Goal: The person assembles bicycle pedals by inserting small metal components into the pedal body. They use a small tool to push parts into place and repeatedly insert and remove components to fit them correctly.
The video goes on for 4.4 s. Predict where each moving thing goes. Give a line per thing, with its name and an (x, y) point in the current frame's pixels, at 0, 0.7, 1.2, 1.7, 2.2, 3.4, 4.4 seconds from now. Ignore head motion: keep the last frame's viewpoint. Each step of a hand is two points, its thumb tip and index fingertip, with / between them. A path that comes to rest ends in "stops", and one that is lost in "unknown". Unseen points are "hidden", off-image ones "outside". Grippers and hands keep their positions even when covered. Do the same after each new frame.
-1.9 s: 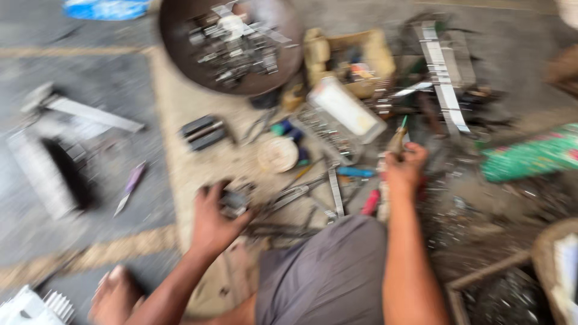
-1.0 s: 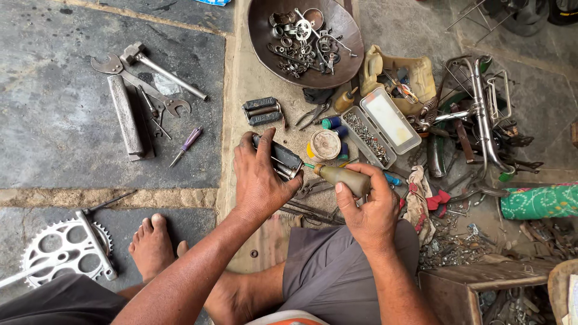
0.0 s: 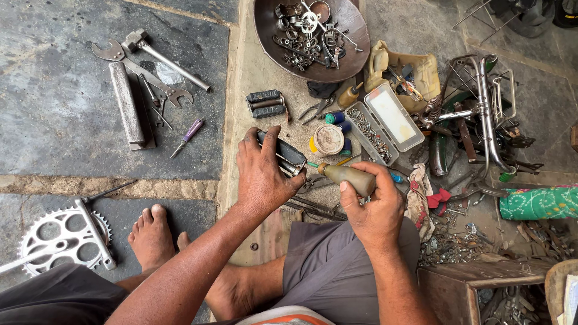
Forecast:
black bicycle pedal: (284, 153) (250, 167) (256, 172) (263, 174) (268, 174) stops
small oil bottle with green nozzle: (349, 178) (287, 126) (271, 119) stops
small metal nut: hidden hidden hidden (278, 160) (279, 173) (286, 177) (280, 177)
left hand: (302, 175)/(276, 125) (263, 174)/(255, 155) (268, 179)/(262, 162) (277, 183)/(258, 157) (282, 184)/(261, 159) (283, 188)/(262, 161) (284, 188)/(264, 162)
right hand: (343, 183)/(357, 166) (277, 132)/(284, 115) (284, 135)/(285, 128) (280, 164)/(280, 159) (283, 173)/(284, 169) (287, 176)/(290, 174) (285, 178)/(285, 173)

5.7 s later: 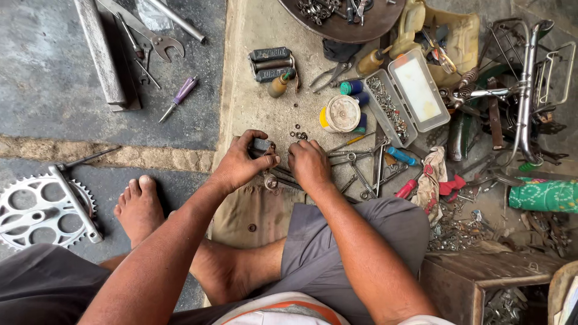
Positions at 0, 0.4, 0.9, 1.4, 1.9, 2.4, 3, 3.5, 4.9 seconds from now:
black bicycle pedal: (262, 150) (267, 150) (268, 150) (269, 151) (268, 151) (267, 152) (265, 152) (269, 152) (276, 154)
small metal nut: hidden (299, 141) (298, 143) (301, 142) (300, 141) (300, 141) (324, 116) (285, 153) (290, 153)
left hand: (278, 160)/(266, 135) (281, 166)/(265, 137) (282, 166)/(264, 137) (284, 167)/(265, 137) (283, 168)/(265, 138) (282, 169)/(264, 139) (280, 167)/(265, 137) (281, 168)/(264, 138) (288, 168)/(269, 142)
right hand: (292, 157)/(294, 154) (304, 146)/(301, 140) (304, 146)/(298, 139) (307, 145)/(302, 138) (304, 145)/(299, 136) (302, 146)/(305, 136) (318, 124)/(327, 110) (289, 152)/(286, 148) (291, 150)/(296, 155)

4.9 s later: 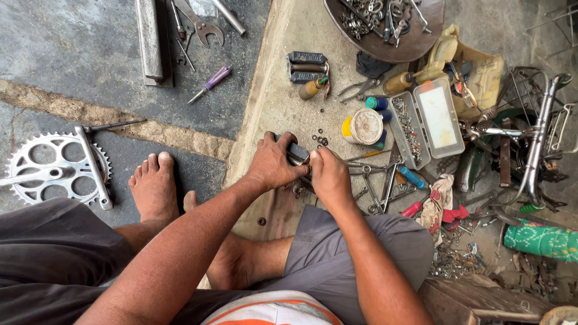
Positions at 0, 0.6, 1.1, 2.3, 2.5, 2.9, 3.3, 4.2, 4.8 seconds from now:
black bicycle pedal: (296, 154) (296, 153) (297, 155) (295, 153) (296, 154) (297, 153) (296, 155) (300, 141) (303, 141)
small metal nut: (311, 155) (310, 156) (311, 158) (308, 158) (308, 158) (313, 158) (310, 159) (318, 145) (321, 146)
left hand: (307, 169)/(291, 142) (307, 169)/(290, 141) (309, 172)/(291, 142) (307, 169)/(290, 142) (308, 168)/(290, 142) (306, 171)/(291, 142) (307, 171)/(292, 142) (313, 155)/(296, 129) (319, 154)/(300, 129)
right hand: (313, 152)/(316, 158) (315, 157)/(315, 152) (315, 159)/(314, 157) (312, 159)/(314, 153) (311, 156)/(316, 156) (318, 156)/(319, 156) (314, 162)/(316, 156) (322, 147)/(324, 144) (325, 144)/(327, 150)

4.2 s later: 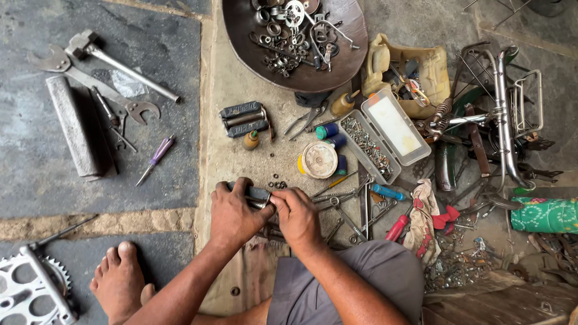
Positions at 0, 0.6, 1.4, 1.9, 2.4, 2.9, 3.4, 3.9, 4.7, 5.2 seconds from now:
black bicycle pedal: (254, 196) (256, 196) (255, 195) (255, 194) (253, 193) (256, 198) (256, 192) (260, 193) (261, 197) (279, 220)
small metal nut: (270, 197) (274, 196) (275, 196) (278, 195) (277, 197) (283, 201) (288, 200) (290, 205) (310, 187) (318, 186)
left hand: (270, 207)/(247, 183) (275, 205)/(251, 184) (273, 207)/(246, 180) (275, 206)/(244, 177) (276, 208)/(243, 179) (279, 210)/(246, 180) (282, 210)/(251, 171) (285, 213)/(255, 171) (288, 216)/(257, 175) (266, 200)/(300, 206)
right hand: (275, 197)/(277, 194) (277, 193)/(282, 197) (279, 199)/(280, 192) (281, 199)/(282, 192) (281, 198)/(283, 192) (289, 193)/(288, 200) (295, 203)/(295, 196) (291, 209)/(295, 203) (311, 192)/(310, 188) (321, 192)/(316, 181)

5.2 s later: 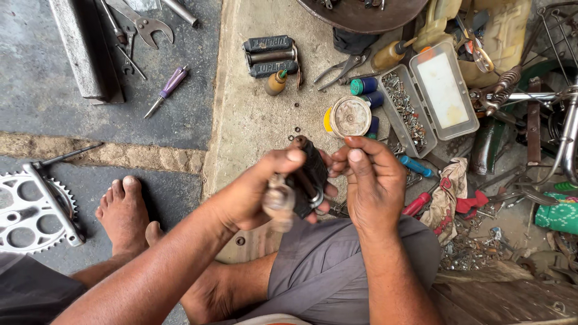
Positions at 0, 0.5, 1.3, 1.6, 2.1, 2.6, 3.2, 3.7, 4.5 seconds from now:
black bicycle pedal: (303, 179) (299, 207) (298, 177) (297, 175) (280, 163) (278, 168) (187, 71) outside outside
small metal nut: (351, 147) (350, 159) (347, 158) (350, 158) (343, 152) (351, 147) hidden hidden hidden
left hand: (295, 153)/(328, 166) (291, 152)/(342, 210) (307, 169)/(316, 172) (317, 184)/(308, 162) (301, 173)/(286, 158) (297, 181)/(283, 162) (188, 47)/(173, 46) outside (283, 14)/outside
right hand: (354, 154)/(350, 141) (352, 162)/(350, 145) (353, 163)/(350, 152) (355, 163)/(351, 150) (341, 158)/(348, 146) (345, 154)/(363, 147) (295, 121)/(299, 113) (346, 93)/(348, 86) outside

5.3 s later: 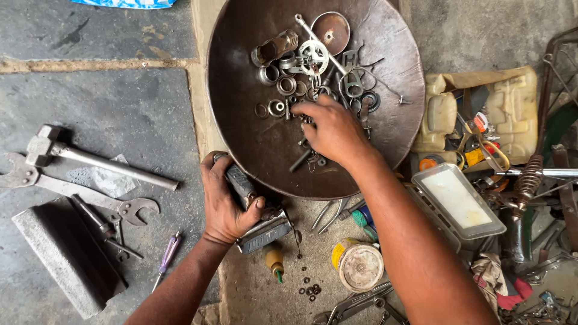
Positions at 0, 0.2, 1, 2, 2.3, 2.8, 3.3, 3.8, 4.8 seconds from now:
black bicycle pedal: (238, 182) (239, 183) (242, 183) outside outside outside outside outside outside
small metal nut: hidden hidden (334, 142) outside outside outside outside outside outside
left hand: (265, 200)/(231, 155) (266, 202)/(232, 156) (267, 198)/(230, 155) outside outside outside outside outside outside
right hand: (306, 126)/(298, 109) (298, 124)/(285, 99) (340, 151)/(334, 140) outside outside outside outside outside outside

